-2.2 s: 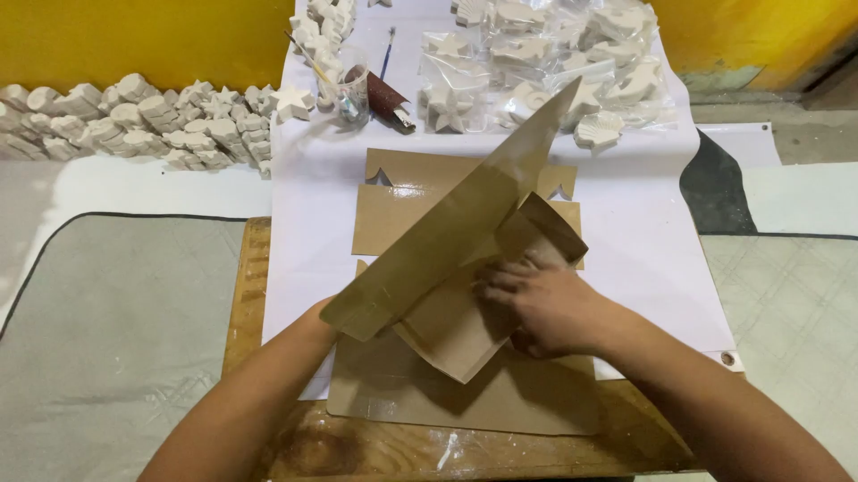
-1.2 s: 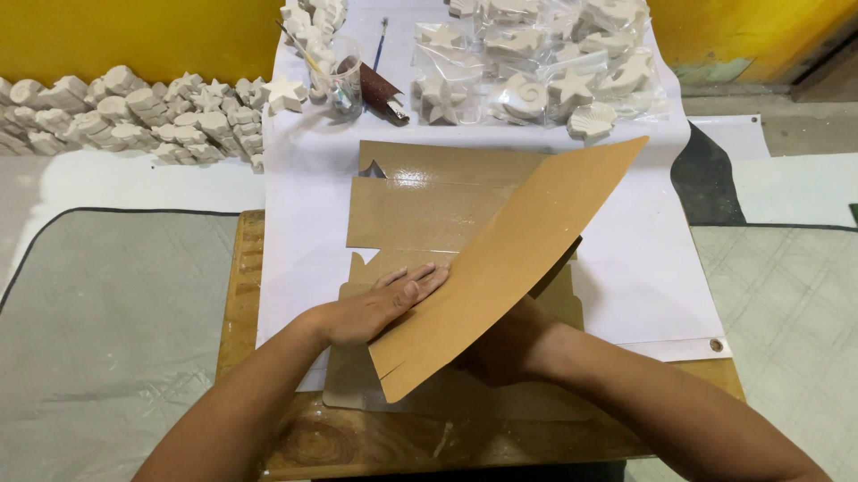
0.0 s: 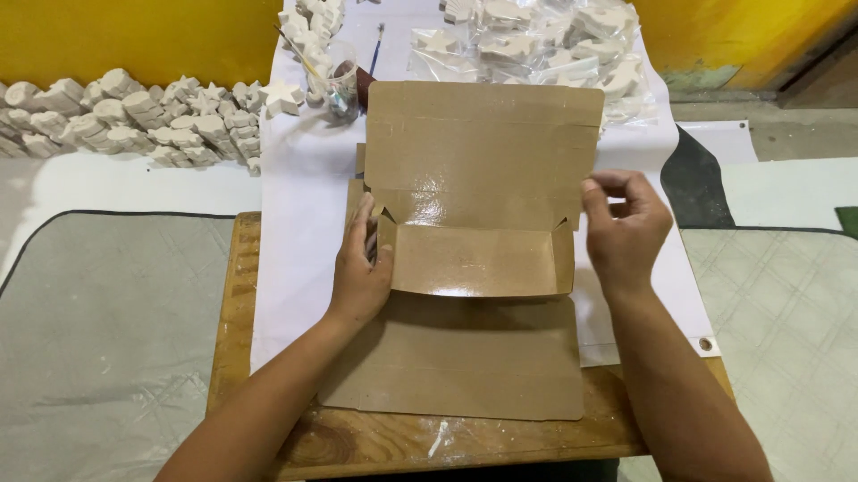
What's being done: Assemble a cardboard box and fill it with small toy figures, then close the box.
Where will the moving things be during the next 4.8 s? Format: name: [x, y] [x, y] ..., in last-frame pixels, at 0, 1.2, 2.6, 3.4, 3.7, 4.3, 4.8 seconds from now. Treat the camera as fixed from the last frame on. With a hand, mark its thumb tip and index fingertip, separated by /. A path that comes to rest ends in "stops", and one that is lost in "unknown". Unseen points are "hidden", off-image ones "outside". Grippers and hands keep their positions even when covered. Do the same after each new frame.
brown cardboard box with lid: [480, 208] [460, 182] [458, 183] [451, 182] [451, 182] [452, 193] [457, 189]
left hand: [386, 250]/[369, 199] [511, 268]/[495, 268] [504, 255]/[503, 232] [508, 268]/[512, 226] [525, 266]/[509, 229] [530, 283]/[499, 249] [519, 269]/[507, 261]
right hand: [589, 184]/[594, 178] [541, 225]/[553, 229] [542, 232]/[535, 249] [532, 229]/[533, 230] [534, 234]/[534, 240] [527, 243]/[523, 249] [531, 239]/[529, 244]

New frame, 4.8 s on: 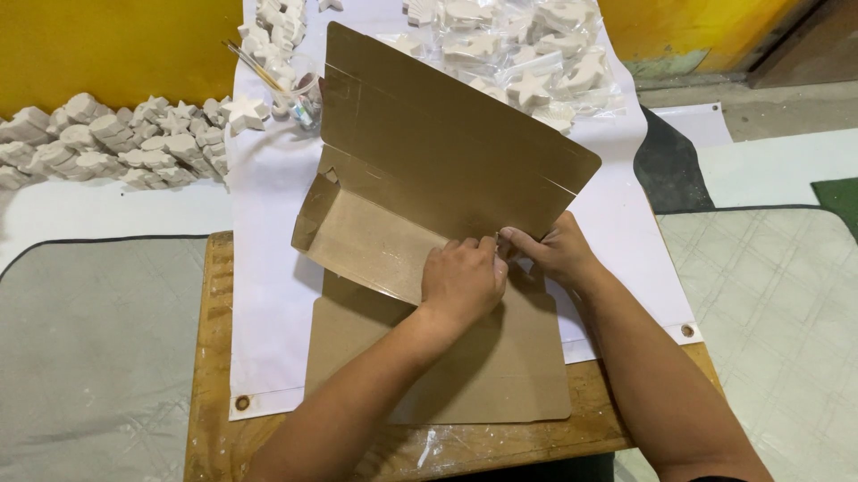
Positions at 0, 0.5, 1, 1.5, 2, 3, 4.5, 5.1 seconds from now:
brown cardboard box with lid: [429, 190] [422, 190] [413, 196] [414, 195] [412, 196] [410, 196] [406, 200] [415, 199]
left hand: [496, 265]/[484, 258] [486, 283]/[473, 267] [456, 263]/[456, 260] [453, 263]/[451, 278] [458, 258]/[461, 264] [454, 265]/[449, 276] [460, 279]/[458, 266] [449, 261]/[454, 276]
right hand: [505, 234]/[503, 239] [499, 259]/[499, 247] [481, 252]/[490, 195] [478, 242]/[481, 235] [471, 252]/[486, 237] [465, 250]/[481, 230] [471, 245]/[480, 232] [475, 254]/[483, 253]

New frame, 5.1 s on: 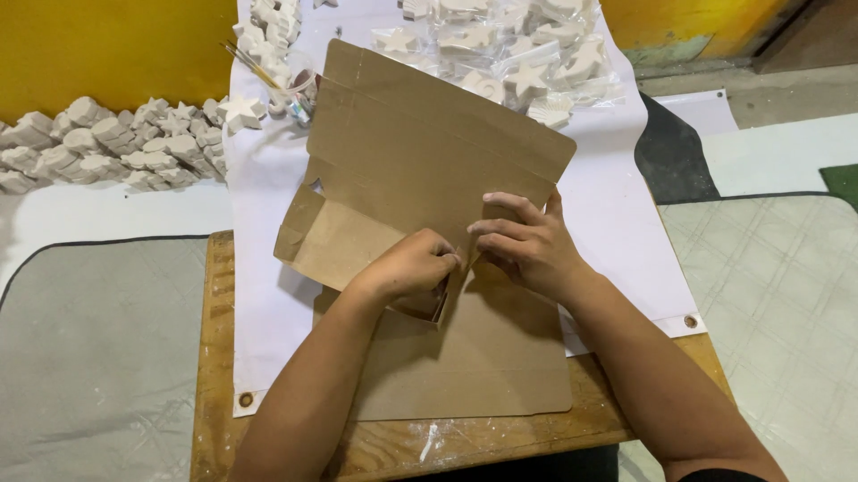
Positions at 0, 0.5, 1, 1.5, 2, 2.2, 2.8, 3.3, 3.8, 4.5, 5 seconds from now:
left hand: [448, 258]/[455, 273] [456, 268]/[458, 281] [457, 267]/[468, 279] [460, 265]/[467, 272] [463, 262]/[467, 266] [458, 260]/[465, 269] [456, 297]/[466, 276] [456, 282]/[465, 275] [465, 273]/[458, 280] [463, 265]/[459, 278] [456, 266]/[453, 277]
right hand: [475, 251]/[483, 249] [479, 258]/[484, 258] [475, 265]/[482, 266] [473, 263]/[483, 263] [469, 262]/[481, 262] [464, 264]/[476, 263] [466, 261]/[474, 260] [466, 265]/[474, 264] stops

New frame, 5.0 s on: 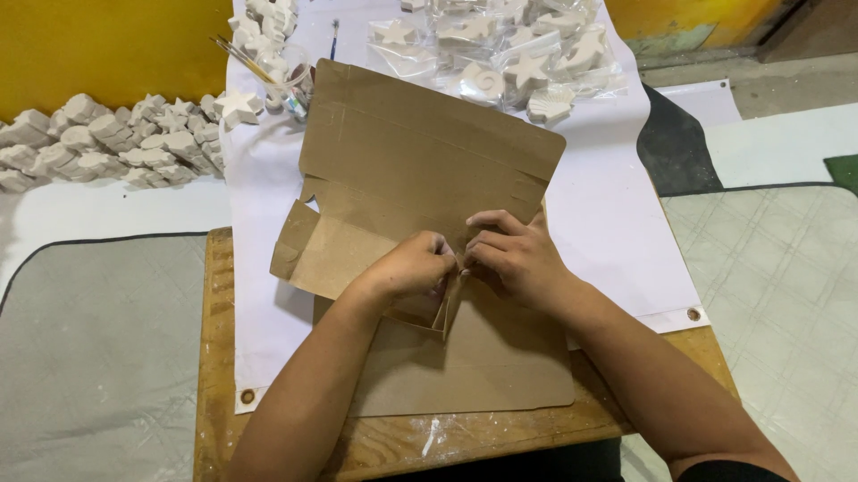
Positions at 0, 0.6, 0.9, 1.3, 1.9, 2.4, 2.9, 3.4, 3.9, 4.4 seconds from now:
left hand: [454, 261]/[450, 272] [459, 262]/[458, 272] [457, 261]/[457, 271] [457, 255]/[461, 265] [472, 256]/[472, 262] [477, 281]/[466, 299] [472, 285]/[466, 297] [476, 284]/[470, 291] [474, 280]/[468, 287] [472, 272]/[467, 280]
right hand: [464, 262]/[472, 263] [469, 266]/[476, 267] [462, 274]/[470, 272] [472, 264]/[458, 247] [478, 254]/[476, 252] [484, 261]/[478, 254] [491, 262]/[484, 257] [492, 252]/[494, 254] [488, 250]/[499, 254] [491, 256]/[505, 264]

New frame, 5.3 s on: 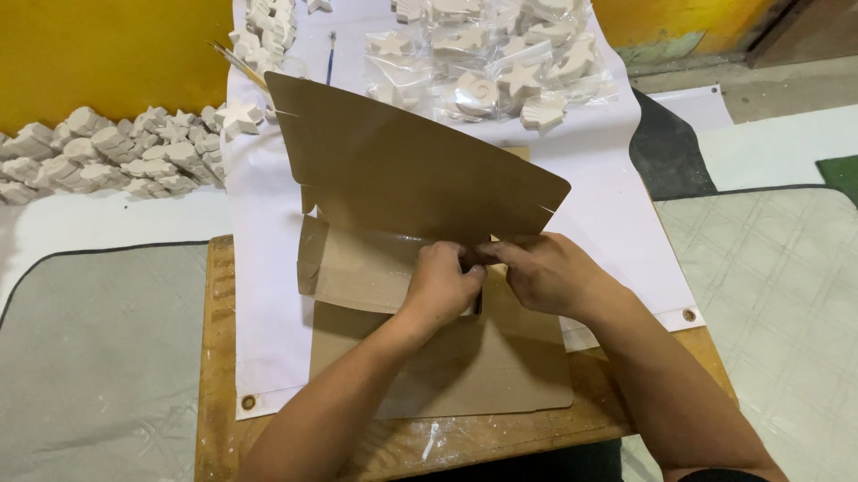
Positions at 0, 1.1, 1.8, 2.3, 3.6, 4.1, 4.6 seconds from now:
brown cardboard box with lid: [413, 210] [471, 212] [505, 211] [503, 202] [528, 197] [508, 193] [512, 192]
left hand: [479, 268]/[479, 271] [397, 190]/[383, 178] [432, 243]/[431, 240] [429, 235]/[431, 220] [439, 272]/[444, 263] [445, 271]/[452, 254] [454, 269]/[462, 225]
right hand: [506, 260]/[493, 259] [550, 198]/[547, 191] [448, 328]/[455, 261] [448, 327]/[446, 265] [483, 277]/[488, 277] [476, 286]/[481, 287] [501, 277]/[487, 257]

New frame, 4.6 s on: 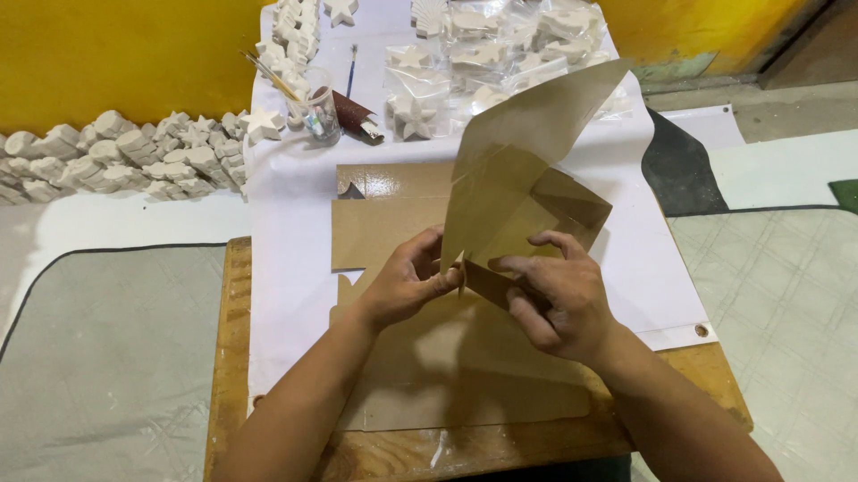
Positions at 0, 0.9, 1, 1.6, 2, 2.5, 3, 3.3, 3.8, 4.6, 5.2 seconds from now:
left hand: [465, 277]/[473, 234] [474, 265]/[445, 265] [476, 269]/[452, 269] [480, 272]/[486, 251] [477, 271]/[472, 262] [480, 273]/[477, 264] [480, 280]/[489, 260] [467, 270]/[489, 255] [475, 270]/[480, 259] stops
right hand: [510, 286]/[497, 266] [499, 274]/[485, 262] [503, 277]/[489, 263] [506, 287]/[495, 277] [502, 302]/[498, 287] [497, 301]/[502, 301] [496, 294]/[504, 296] [497, 290]/[505, 294] [498, 294]/[505, 296] [496, 288]/[503, 286] [496, 282]/[499, 290]

